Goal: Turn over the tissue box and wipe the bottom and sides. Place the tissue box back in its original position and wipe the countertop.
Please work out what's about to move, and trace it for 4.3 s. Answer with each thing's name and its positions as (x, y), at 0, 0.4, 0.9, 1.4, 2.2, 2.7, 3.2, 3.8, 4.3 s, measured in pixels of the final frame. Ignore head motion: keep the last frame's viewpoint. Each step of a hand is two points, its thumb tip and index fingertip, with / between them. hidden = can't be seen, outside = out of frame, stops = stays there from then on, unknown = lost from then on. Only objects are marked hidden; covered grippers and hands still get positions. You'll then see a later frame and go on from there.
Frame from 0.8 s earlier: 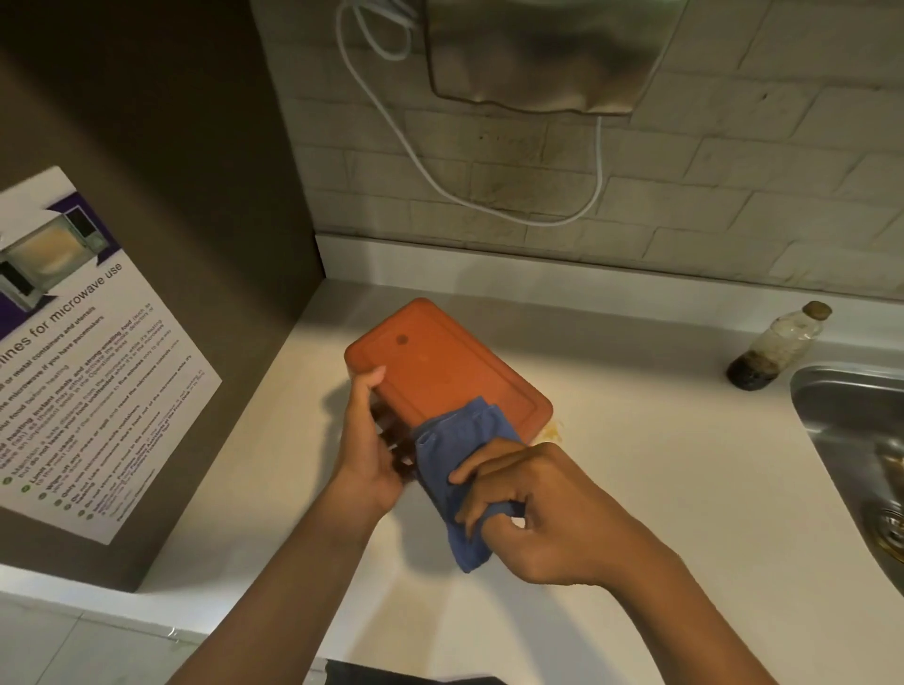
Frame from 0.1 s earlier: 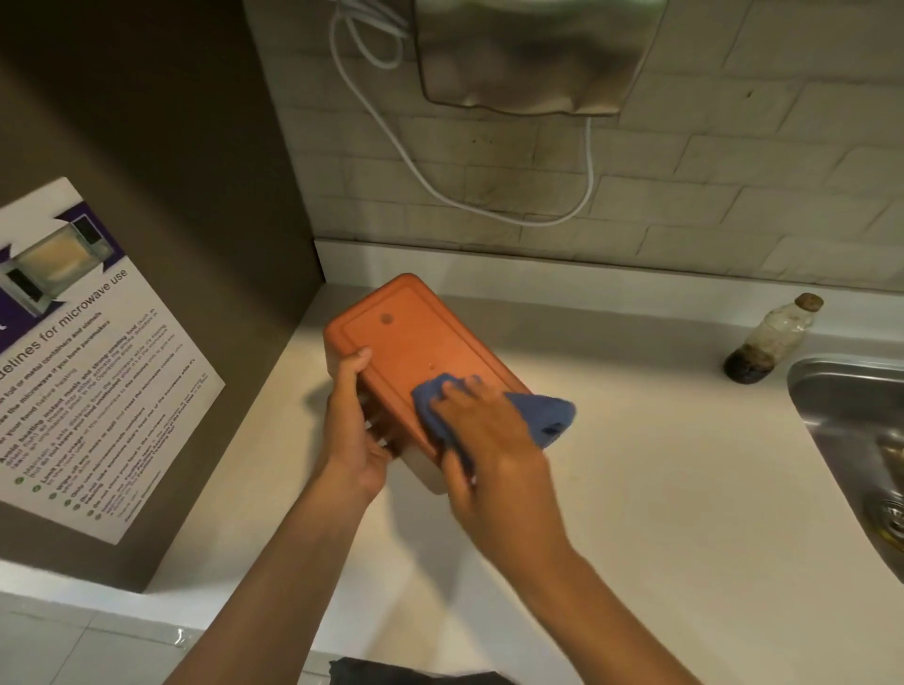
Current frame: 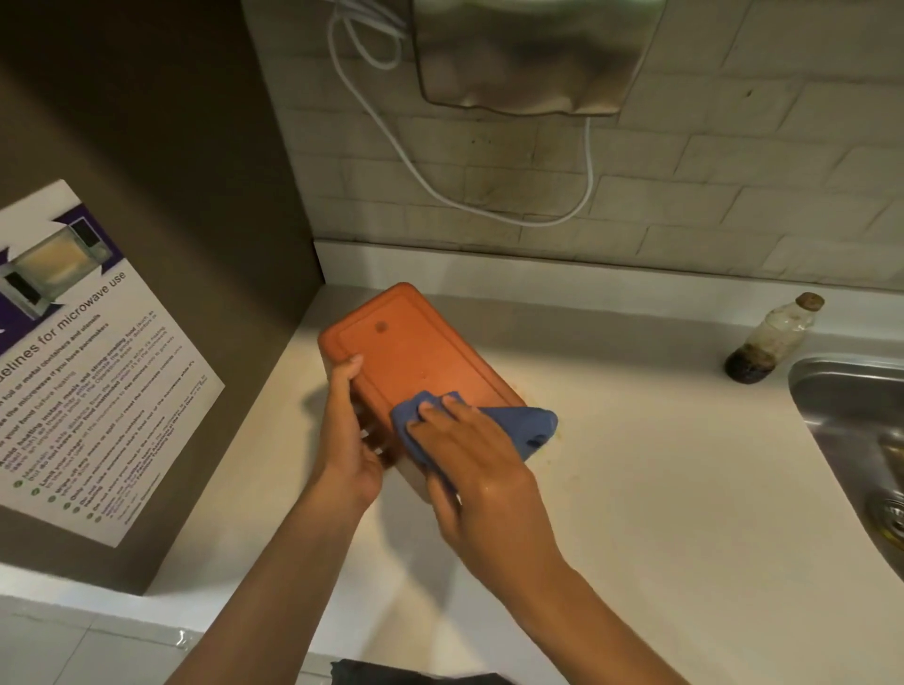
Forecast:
orange tissue box: (417, 384) (430, 398) (476, 446) (471, 454) (457, 438) (446, 412) (465, 371) (474, 367) (478, 373)
blue cloth: (487, 427) (510, 388) (489, 314) (449, 345) (476, 363) (539, 372) (504, 436) (479, 459) (465, 467)
left hand: (365, 358)/(394, 369) (382, 368)/(388, 365) (434, 400)/(423, 389) (472, 395)/(436, 372) (493, 411)/(439, 351) (482, 415)/(412, 337) (508, 418)/(429, 324) (515, 415)/(531, 361) (395, 359)/(398, 352)
right hand: (437, 465)/(419, 423) (533, 383)/(511, 350) (510, 304)/(483, 285) (461, 341)/(436, 331) (498, 355)/(474, 332) (562, 351)/(545, 319) (521, 384)/(484, 398) (568, 381)/(509, 375) (561, 382)/(515, 370)

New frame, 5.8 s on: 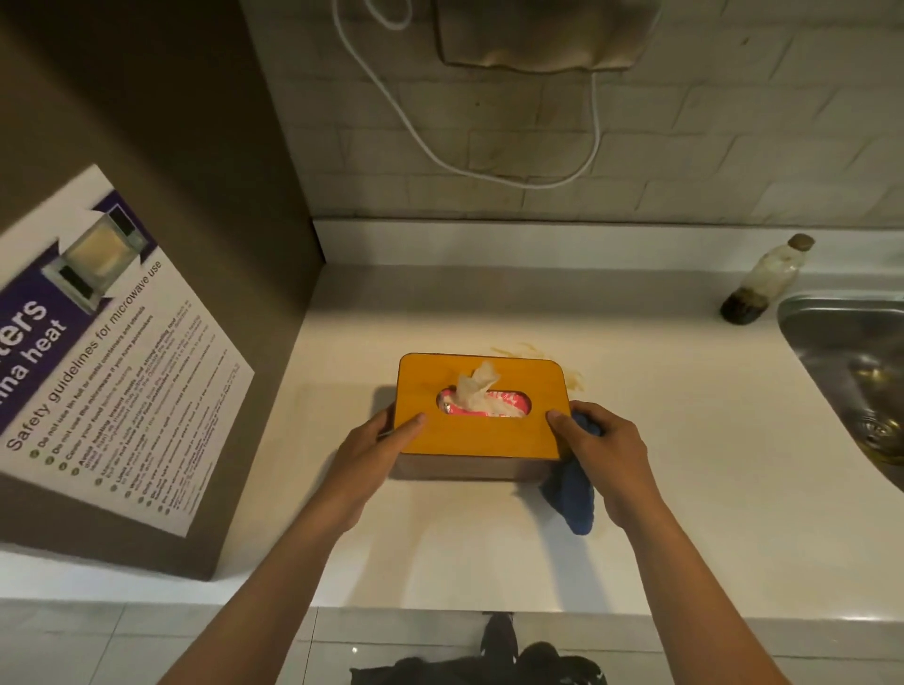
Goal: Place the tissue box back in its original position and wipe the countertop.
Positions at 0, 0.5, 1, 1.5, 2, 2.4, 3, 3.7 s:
blue cloth: (572, 483) (576, 481) (584, 458) (643, 450) (633, 459) (614, 441) stops
right hand: (555, 406)/(561, 410) (553, 400)/(556, 406) (604, 424)/(579, 395) (662, 477)/(672, 453) (617, 461)/(617, 439) (615, 463)/(623, 441) (607, 463)/(617, 438) (603, 461)/(615, 437)

